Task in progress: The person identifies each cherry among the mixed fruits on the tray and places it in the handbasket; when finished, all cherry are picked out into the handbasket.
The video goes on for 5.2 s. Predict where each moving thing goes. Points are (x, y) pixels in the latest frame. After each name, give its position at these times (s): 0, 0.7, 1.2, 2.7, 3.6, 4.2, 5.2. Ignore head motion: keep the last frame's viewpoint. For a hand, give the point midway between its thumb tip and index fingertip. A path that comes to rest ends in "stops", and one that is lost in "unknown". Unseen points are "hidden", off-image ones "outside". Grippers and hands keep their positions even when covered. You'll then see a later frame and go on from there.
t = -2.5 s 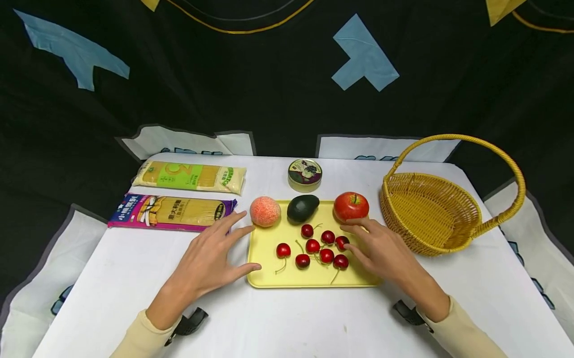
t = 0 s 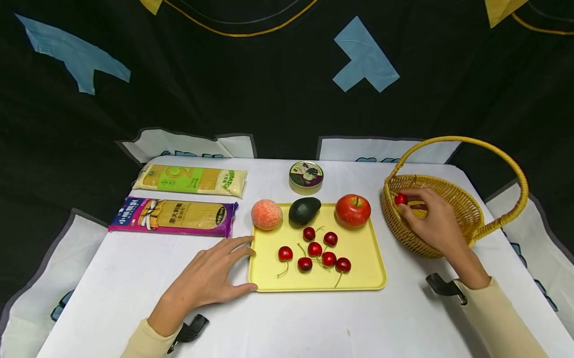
red cherry: (400, 200) (412, 201) (412, 202) hidden (412, 201) stops
dark red cherry: (343, 266) (343, 266) (343, 266) (343, 266) (343, 266) (343, 265) (363, 248)
right hand: (393, 201) (405, 201) (404, 202) (391, 210) (351, 248) (334, 266) (354, 250)

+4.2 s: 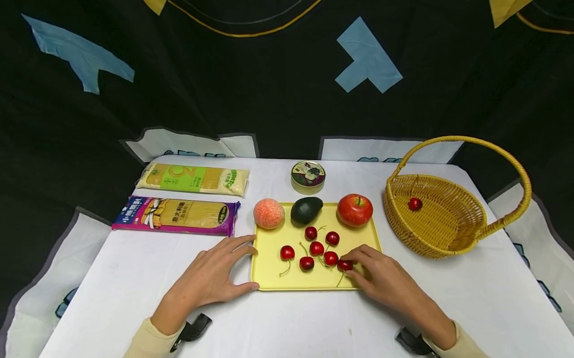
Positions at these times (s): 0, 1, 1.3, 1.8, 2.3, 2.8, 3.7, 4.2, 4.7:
dark red cherry: (345, 265) (365, 247) (383, 231) (403, 215) (415, 210) (420, 207) stops
right hand: (336, 266) (356, 250) (373, 234) (393, 218) (405, 212) (410, 209) (411, 204) (413, 204) (402, 202)

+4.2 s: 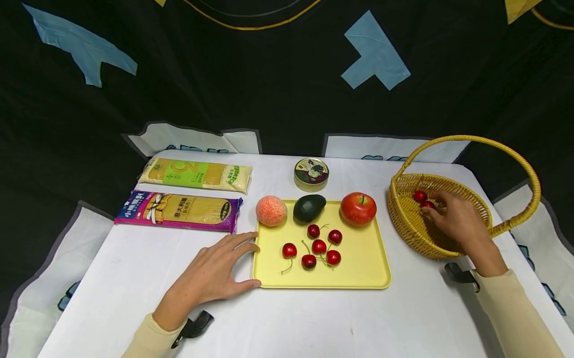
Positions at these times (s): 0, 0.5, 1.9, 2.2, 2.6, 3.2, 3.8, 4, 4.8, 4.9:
dark red cherry: (335, 237) (335, 237) (335, 237) (335, 237) (337, 238) (346, 228) (380, 213) (391, 210) (417, 201) (418, 201)
right hand: (417, 204) (406, 202) (333, 233) (326, 238) (328, 240) (337, 231) (371, 216) (383, 212) (409, 203) (410, 203)

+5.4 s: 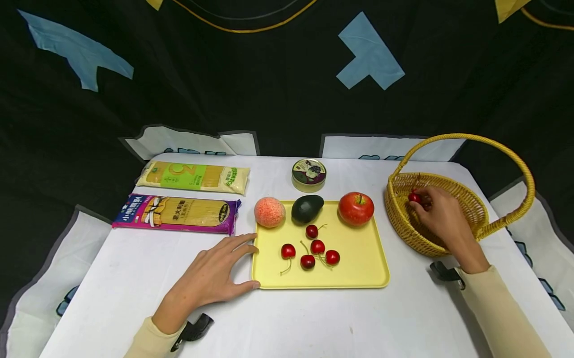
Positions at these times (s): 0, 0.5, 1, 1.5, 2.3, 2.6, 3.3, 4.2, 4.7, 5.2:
red cherry: (333, 258) (333, 258) (333, 258) (333, 258) (333, 258) (333, 258) (333, 258) (334, 254) (351, 232) (385, 207)
right hand: (406, 199) (406, 198) (403, 200) (404, 201) (385, 196) (366, 206) (329, 244) (327, 254) (343, 236) (378, 211)

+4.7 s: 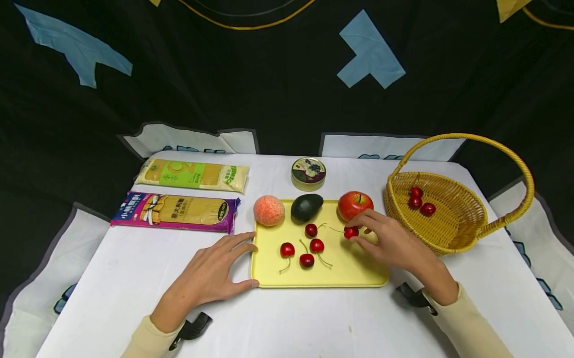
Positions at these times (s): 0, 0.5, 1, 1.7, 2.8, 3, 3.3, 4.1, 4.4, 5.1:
red cherry: (351, 232) (385, 207) (416, 202) (419, 211) stops
right hand: (343, 235) (377, 210) (406, 202) (409, 211) (409, 208) (406, 201) (393, 196) (350, 212) (331, 226) (309, 249)

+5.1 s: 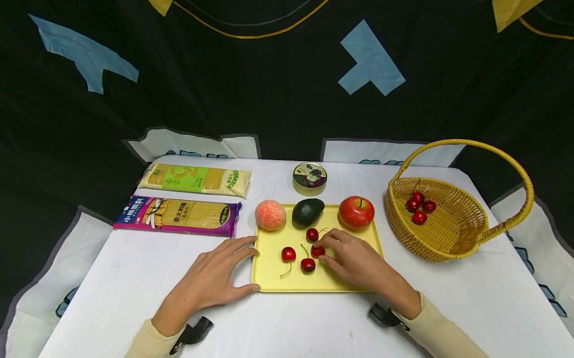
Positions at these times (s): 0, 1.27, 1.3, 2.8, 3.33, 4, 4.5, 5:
red cherry: (317, 252) (339, 236) (341, 235) (413, 213) (410, 215) (413, 216) hidden hidden
right hand: (310, 253) (329, 240) (330, 239) (403, 212) (401, 215) (403, 215) (405, 209) (396, 198)

